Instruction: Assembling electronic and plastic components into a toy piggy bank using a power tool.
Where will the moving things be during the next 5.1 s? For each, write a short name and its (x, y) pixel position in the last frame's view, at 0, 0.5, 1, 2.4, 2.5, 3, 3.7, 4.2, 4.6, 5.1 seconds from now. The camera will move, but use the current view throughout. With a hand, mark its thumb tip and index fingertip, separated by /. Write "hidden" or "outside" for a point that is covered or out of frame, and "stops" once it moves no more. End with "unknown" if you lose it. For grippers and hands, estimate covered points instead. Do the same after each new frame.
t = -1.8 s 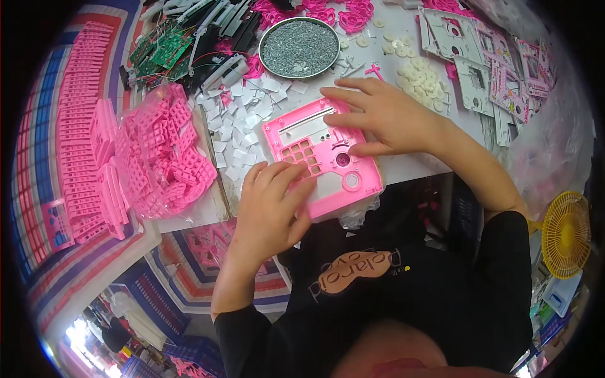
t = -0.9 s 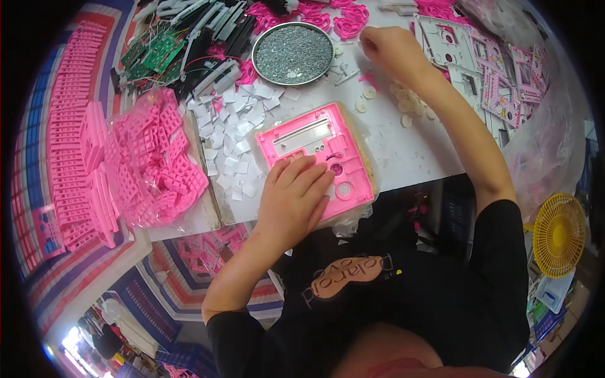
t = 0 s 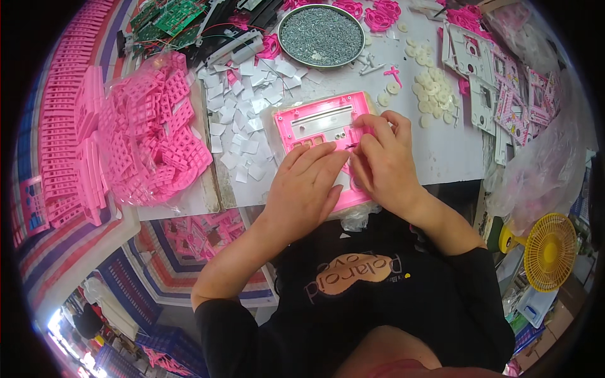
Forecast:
gray electric screwdriver: hidden hidden hidden (453, 190) (445, 195) (486, 40) hidden hidden outside outside
pink keypad button grid: hidden hidden hidden hidden hidden hidden (345, 222) (316, 156) stops
left hand: (337, 186)/(348, 154) (331, 40)/(322, 35) (335, 33)/(320, 35) (348, 180)/(344, 165) (350, 178)/(345, 163) (184, 104)/(174, 102) (272, 178)/(275, 168) (312, 193)/(314, 171) (234, 130)/(228, 116) (224, 6)/(202, 12)
right hand: (359, 154)/(362, 146) (364, 153)/(372, 138) unknown

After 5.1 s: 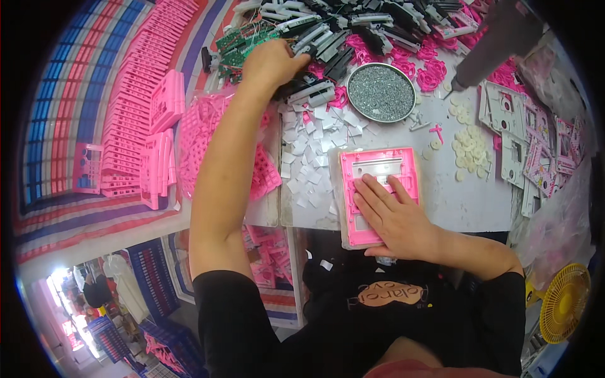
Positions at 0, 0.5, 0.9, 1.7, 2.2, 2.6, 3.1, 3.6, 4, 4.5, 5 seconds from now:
brown and green circuit board with wires: (253, 49) (242, 12) (240, 55) (234, 57) (354, 173) (313, 168) (307, 175) (282, 176) (308, 180) (349, 229) (383, 255)
left hand: (302, 52)/(282, 53) (225, 11)/(219, 17) (227, 51)/(220, 55) (233, 53)/(232, 34) (347, 191)/(342, 167) (309, 177)/(308, 149) (294, 188)/(307, 158) (272, 194)/(291, 158) (291, 192)/(307, 150) (344, 239)/(350, 218) (369, 262)/(383, 253)
right hand: (370, 251)/(360, 195) (374, 250)/(360, 202) (376, 235)/(363, 211) (369, 169)/(348, 156) (353, 143)/(351, 149) (400, 134)/(382, 141) (361, 169)/(355, 172) (338, 179)/(325, 190) (396, 185)/(366, 173) (488, 235)/(485, 214) (421, 269)/(410, 228)

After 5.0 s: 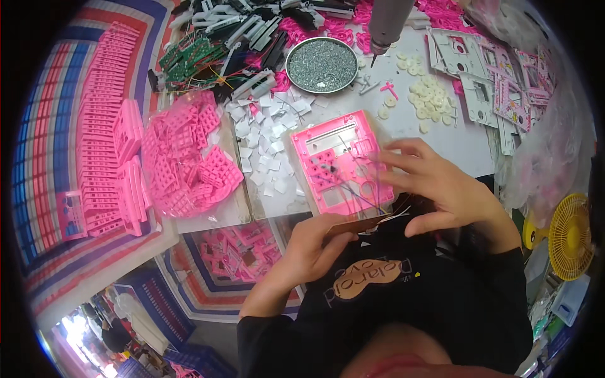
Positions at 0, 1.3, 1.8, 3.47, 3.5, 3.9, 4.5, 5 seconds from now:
gray electric screwdriver: (389, 17) (389, 17) (389, 17) (389, 17) (389, 17) (379, 38) (424, 134) (415, 106)
brown and green circuit board with wires: (357, 225) (325, 172) (325, 168) (328, 162) (325, 164) stops
left hand: (345, 236)/(357, 223) (305, 202)/(302, 197) (324, 207)/(326, 185) (330, 177)/(329, 173) (330, 180)/(330, 176) (333, 183)/(334, 177) (338, 183)/(335, 176) (338, 188)/(339, 175)
right hand: (400, 231)/(375, 190) (327, 164)/(321, 154) (327, 149)/(320, 132) (356, 191)/(344, 172) (365, 183)/(352, 166) (346, 33)/(308, 1) (324, 180)/(321, 149) (321, 149)/(323, 129)

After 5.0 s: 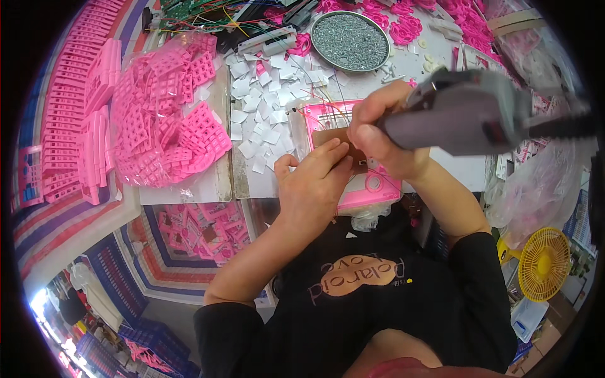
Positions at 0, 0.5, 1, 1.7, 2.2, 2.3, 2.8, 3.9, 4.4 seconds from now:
gray electric screwdriver: (456, 115) (493, 73) (513, 80) (532, 134) (524, 152) (512, 113) (466, 152) (492, 177) (437, 101)
left hand: (341, 176)/(345, 162) (347, 174)/(345, 165) (349, 42)/(351, 40) (368, 131)/(373, 124) (371, 151)/(369, 139) (341, 50)/(337, 43) (338, 36)/(333, 39) (339, 186)/(337, 183) (336, 216)/(317, 210)
right hand: (353, 131)/(364, 109) (415, 90)/(410, 52) (465, 82)/(455, 42) (475, 138)/(476, 89) (442, 151)/(452, 109) (425, 123)/(430, 83) (365, 176)/(372, 142) (376, 214)/(383, 166) (321, 136)/(329, 107)

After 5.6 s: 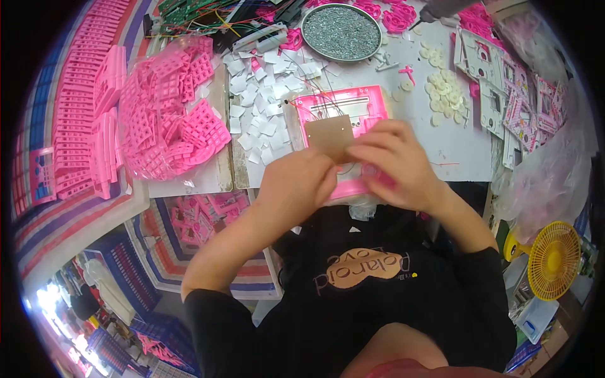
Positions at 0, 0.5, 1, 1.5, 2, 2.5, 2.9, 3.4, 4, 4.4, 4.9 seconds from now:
left hand: (332, 175)/(326, 169) (327, 180)/(325, 171) (329, 175)/(325, 167) (320, 173)/(318, 165) (325, 171)/(324, 165) (324, 175)/(323, 166) (325, 174)/(324, 169) (320, 171)/(320, 166) (330, 172)/(331, 163) (323, 172)/(326, 160) (284, 164)/(281, 170)
right hand: (367, 168)/(358, 140) (339, 167)/(333, 158) (342, 166)/(342, 160) (346, 165)/(346, 158) (344, 165)/(344, 158) (345, 165)/(345, 156) (344, 161)/(343, 153) (344, 176)/(343, 166) (350, 189)/(344, 178) (352, 191)/(344, 181) (345, 191)/(334, 173)

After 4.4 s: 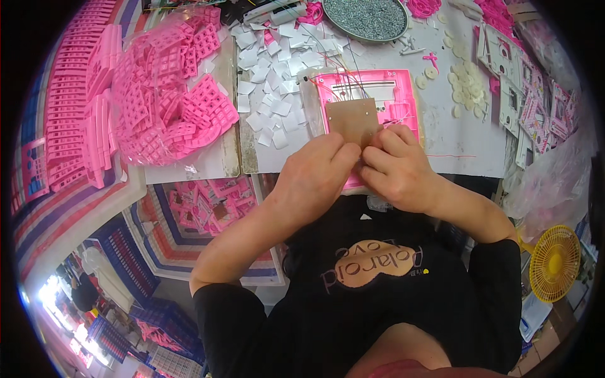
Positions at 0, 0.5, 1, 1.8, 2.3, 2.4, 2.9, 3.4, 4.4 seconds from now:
left hand: (342, 157)/(347, 144) (300, 147)/(297, 153) (342, 141)/(338, 112) (363, 164)/(368, 124) (336, 189)/(347, 163) (337, 188)/(347, 163) (375, 187)/(382, 176) (365, 192)/(397, 177) (344, 78)/(332, 73)
right hand: (371, 179)/(364, 168) (363, 178)/(354, 159) (368, 189)/(359, 171) (383, 154)/(369, 136) (403, 185)/(405, 178) (401, 187)/(403, 181) (400, 183)/(411, 175) (411, 184)/(410, 177) (365, 137)/(361, 124)

